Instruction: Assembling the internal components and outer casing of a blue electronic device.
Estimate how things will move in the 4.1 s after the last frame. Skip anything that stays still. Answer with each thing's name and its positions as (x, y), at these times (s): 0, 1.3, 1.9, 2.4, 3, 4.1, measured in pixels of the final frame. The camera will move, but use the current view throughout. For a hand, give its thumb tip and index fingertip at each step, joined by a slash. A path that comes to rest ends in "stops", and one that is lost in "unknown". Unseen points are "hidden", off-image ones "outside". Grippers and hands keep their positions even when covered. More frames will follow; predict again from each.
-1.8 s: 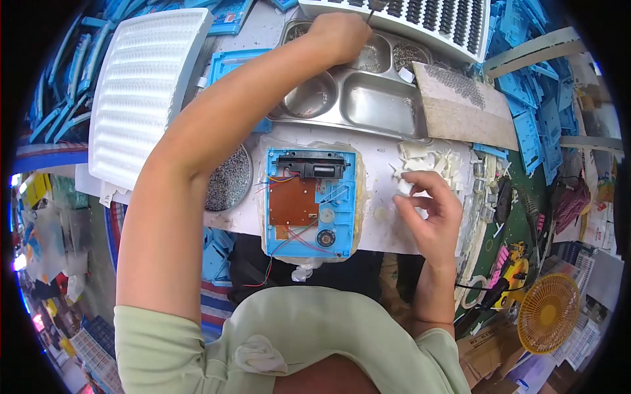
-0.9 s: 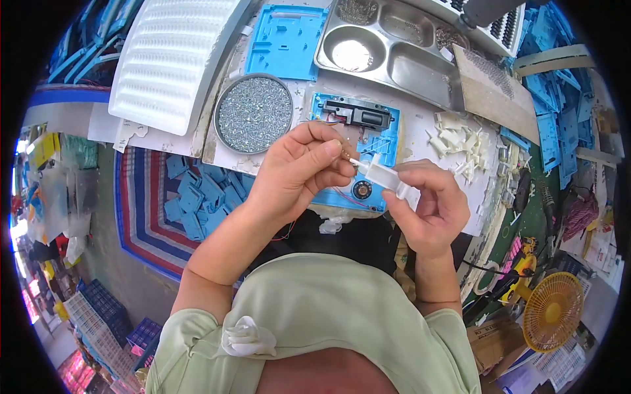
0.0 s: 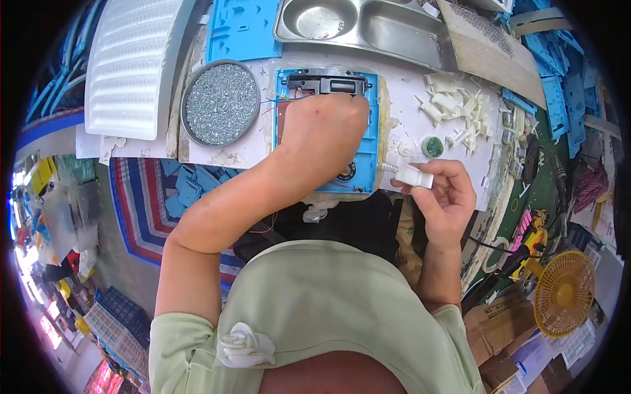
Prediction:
white plastic lever piece: (413, 177) (359, 142) stops
left hand: (359, 120)/(348, 120) (331, 132)/(329, 126) (318, 131)/(319, 125) (319, 132)/(327, 118) (453, 156)/(461, 137) outside
right hand: (412, 190)/(422, 166) (378, 155)/(378, 135) (389, 168)/(390, 148) (502, 141)/(509, 140) (460, 161)/(485, 140) (474, 161)/(478, 132)

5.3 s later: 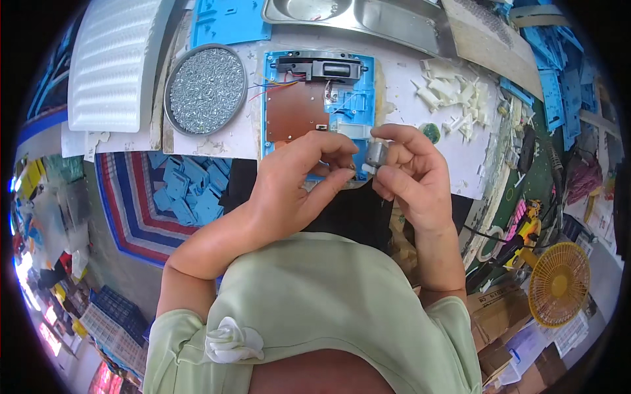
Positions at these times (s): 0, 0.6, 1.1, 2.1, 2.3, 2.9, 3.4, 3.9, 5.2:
small silver motor: (375, 155) (366, 168) (353, 174) (398, 108) (364, 105) (361, 103) hidden hidden hidden
left hand: (341, 174)/(347, 150) (340, 168)/(342, 155) (333, 173)/(335, 161) (339, 154)/(351, 137) (319, 169)/(339, 153) (305, 126)/(309, 117) (295, 116)/(299, 105) (297, 110)/(294, 72) (339, 91)/(340, 86)
right hand: (379, 169)/(373, 129) (361, 170)/(377, 122) (355, 187)/(364, 171) (391, 123)/(404, 102) (366, 115)/(372, 92) (366, 112)/(371, 93) (341, 106)/(338, 89) (332, 98)/(334, 90) (360, 118)/(371, 107)

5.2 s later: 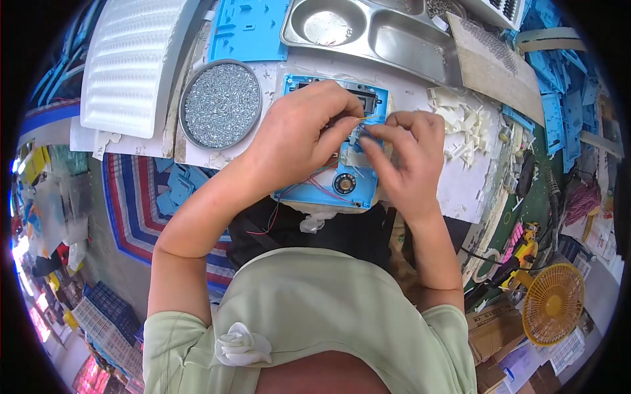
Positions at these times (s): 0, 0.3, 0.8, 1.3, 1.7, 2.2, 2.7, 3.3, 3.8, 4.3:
black soldering iron: (555, 195) (555, 195) (555, 195) (556, 205) (539, 218) (435, 195) (426, 195) (431, 195) (442, 194) (437, 189)
left hand: (350, 118)/(351, 113) (351, 133)/(355, 126) (353, 139)/(366, 134) (332, 124)/(334, 118) (355, 138)/(360, 130) (348, 142)/(357, 135) (348, 141)/(357, 134) (349, 142)/(357, 136) (349, 141)/(361, 134) (353, 131)/(366, 126)
right hand: (367, 144)/(378, 135) (376, 191)/(388, 186) (546, 224)/(549, 216) (557, 228)/(550, 227) (542, 253)/(540, 222) (425, 209)/(437, 192) (418, 210)/(429, 192) (422, 210)/(434, 194) (430, 209)/(444, 193) (427, 204)/(442, 187)

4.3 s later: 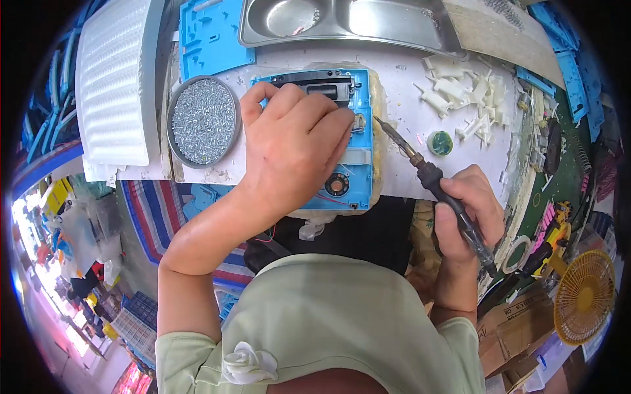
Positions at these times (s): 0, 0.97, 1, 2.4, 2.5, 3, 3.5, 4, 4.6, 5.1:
black soldering iron: (436, 186) (422, 180) (421, 180) (422, 180) (424, 180) (438, 183) (441, 182) (444, 178) (360, 177) (323, 56)
left hand: (338, 125)/(348, 117) (340, 126)/(347, 119) (339, 125)/(346, 119) (338, 128)/(344, 123) (338, 127)/(344, 122) (338, 126)/(347, 120) (338, 126)/(347, 120) (282, 138)/(291, 118) (279, 131)/(281, 113) (315, 94)/(310, 83)
right hand: (434, 200)/(448, 179) (423, 193)/(434, 173) (423, 193)/(434, 173) (426, 193)/(420, 185) (427, 191)/(425, 183) (436, 198)/(439, 186) (439, 198)/(442, 182) (446, 197)/(453, 176) (430, 187)/(439, 151) (316, 99)/(309, 33)

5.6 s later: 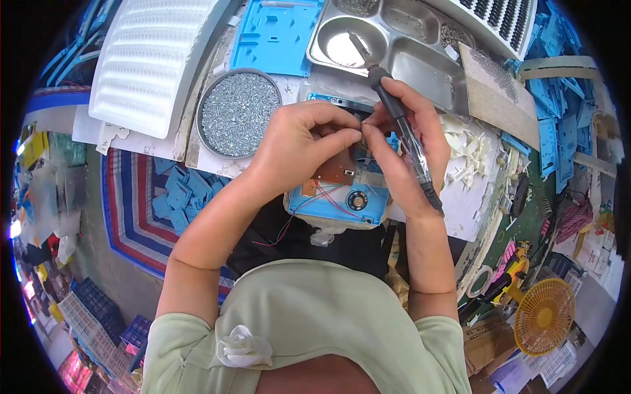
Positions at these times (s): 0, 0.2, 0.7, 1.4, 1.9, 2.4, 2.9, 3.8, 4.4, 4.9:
black soldering iron: (392, 105) (393, 105) (455, 184) (410, 198) (407, 197) (419, 199) (413, 191) (414, 191) (434, 199) (460, 209)
left hand: (353, 135)/(351, 130) (352, 133)/(351, 133) (354, 141)/(348, 138) (350, 135)/(343, 135) (352, 137)/(344, 134) (351, 137)/(343, 133) (349, 138)/(342, 133) (346, 137)/(341, 133) (350, 134)/(344, 126) (358, 181)/(371, 172)
right hand: (370, 128)/(384, 84) (372, 129)/(384, 90) (434, 193)/(462, 178) (401, 205)/(413, 192) (398, 201)/(402, 196) (407, 205)/(420, 195) (403, 199)/(412, 185) (404, 200)/(415, 185) (421, 207)/(437, 195) (447, 215)/(467, 206)

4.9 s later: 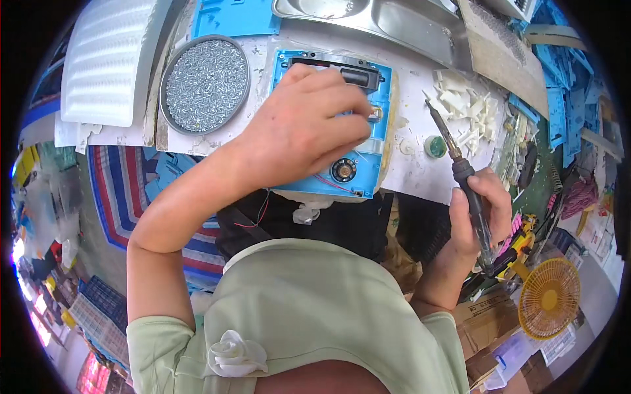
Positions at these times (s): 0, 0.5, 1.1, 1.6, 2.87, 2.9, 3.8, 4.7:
black soldering iron: (466, 180) (459, 180) (456, 176) (459, 178) (415, 210) (415, 210) (423, 209) (428, 210)
left hand: (343, 147)/(357, 136) (341, 153)/(359, 143) (333, 156)/(351, 150) (339, 145)/(350, 139) (328, 156)/(342, 151) (327, 155)/(342, 151) (327, 154)/(338, 150) (326, 114)/(344, 105)
right hand: (451, 186)/(474, 176) (442, 183)/(467, 172) (442, 180)/(464, 167) (444, 183)/(467, 172) (406, 220)/(418, 202) (406, 220)/(419, 202) (414, 221)/(431, 203) (418, 221)/(434, 203)

